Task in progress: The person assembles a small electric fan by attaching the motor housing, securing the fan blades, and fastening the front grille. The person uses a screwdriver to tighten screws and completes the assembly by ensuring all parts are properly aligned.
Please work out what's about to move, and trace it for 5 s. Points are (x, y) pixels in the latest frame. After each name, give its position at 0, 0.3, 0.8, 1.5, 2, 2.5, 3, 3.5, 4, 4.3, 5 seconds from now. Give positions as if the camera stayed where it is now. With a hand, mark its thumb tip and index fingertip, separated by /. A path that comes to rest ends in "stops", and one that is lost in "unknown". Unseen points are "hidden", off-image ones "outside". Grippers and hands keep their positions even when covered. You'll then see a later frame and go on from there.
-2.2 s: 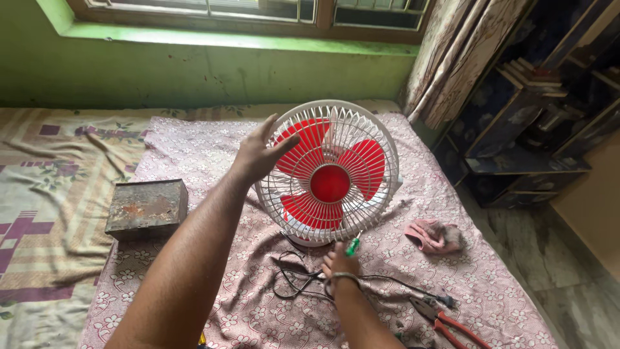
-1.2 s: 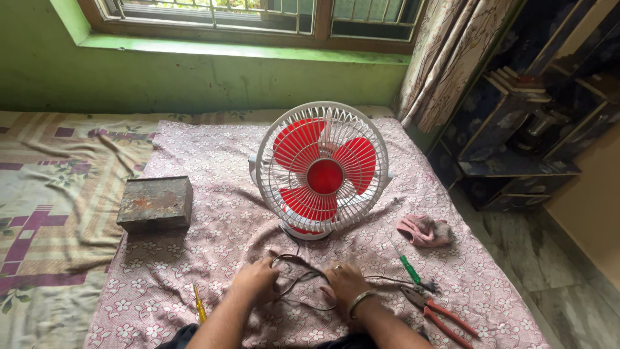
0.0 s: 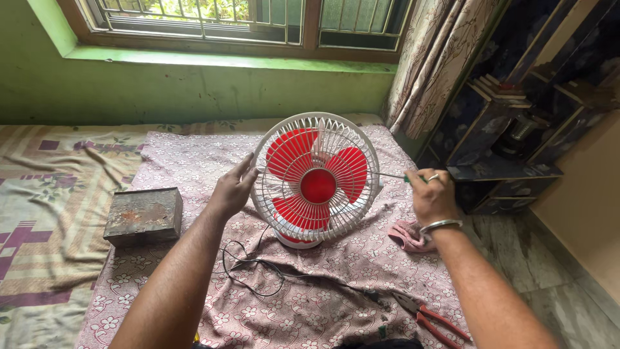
green-handled screwdriver: (405, 177) (387, 204) (386, 199) (351, 117) (348, 115) (337, 116) (327, 117) (315, 114) (317, 100) (325, 103) (312, 139)
left hand: (255, 169)/(251, 154) (266, 178)/(249, 157) (265, 181)/(249, 160) (266, 188)/(248, 167) stops
right hand: (414, 179)/(406, 172) (393, 209)/(391, 206) (392, 213)/(390, 207) (360, 118)/(353, 117) (356, 118)/(350, 120) (347, 110)/(342, 105) (335, 114)/(341, 108) (319, 102)/(329, 90) (305, 98)/(324, 98) (316, 112)/(328, 108) (311, 133)/(314, 126)

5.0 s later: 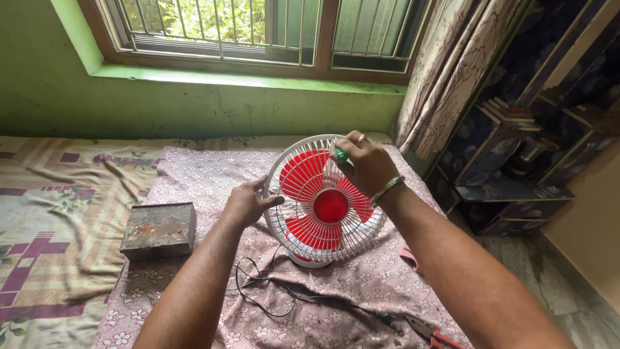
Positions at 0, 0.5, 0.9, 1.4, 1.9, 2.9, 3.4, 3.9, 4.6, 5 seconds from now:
green-handled screwdriver: (340, 153) (394, 153) (396, 157) (395, 155) (395, 153) (400, 245) (407, 281) stops
pink cleaning rag: (409, 257) (409, 257) (409, 257) (409, 257) (409, 257) (409, 257) (430, 250) (432, 249) (396, 223) (424, 160)
left hand: (283, 200)/(266, 178) (278, 161)/(274, 160) (284, 156)/(284, 156) (300, 137)/(296, 141) (337, 131)/(331, 131) (268, 220)/(275, 219) stops
right hand: (337, 146)/(340, 139) (383, 157)/(384, 150) (381, 160)/(381, 160) (379, 161)/(379, 160) (381, 155)/(380, 159) (393, 226)/(389, 230) (405, 258)/(414, 244) (442, 247)/(437, 240) (396, 214)/(390, 220) (417, 160)/(413, 155)

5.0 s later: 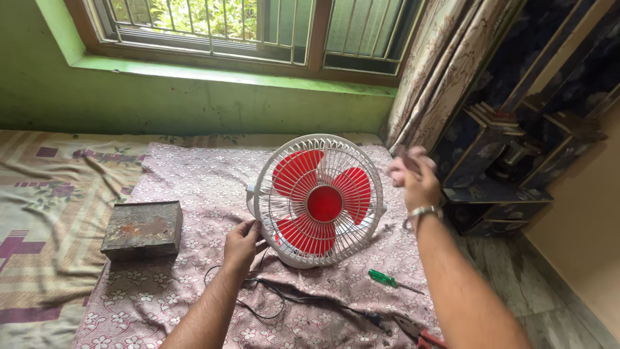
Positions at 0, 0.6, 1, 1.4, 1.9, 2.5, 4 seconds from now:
white table fan with red blades: (323, 203) (315, 206) (318, 198) (321, 197) (321, 203) (320, 204) (317, 188)
pink cleaning rag: (409, 165) (278, 123) (227, 156) (208, 165) (407, 188) (438, 277) (447, 279)
left hand: (258, 222)/(264, 222) (256, 226)/(263, 224) (255, 228)/(263, 226) (254, 228)/(261, 225) (255, 226)/(262, 224) (255, 225)/(261, 223) (280, 198)/(262, 196)
right hand: (402, 164)/(399, 159) (292, 127)/(292, 121) (245, 182)/(243, 182) (251, 168)/(243, 167) (422, 196)/(430, 189) (443, 278)/(471, 277) (359, 192)/(378, 181)

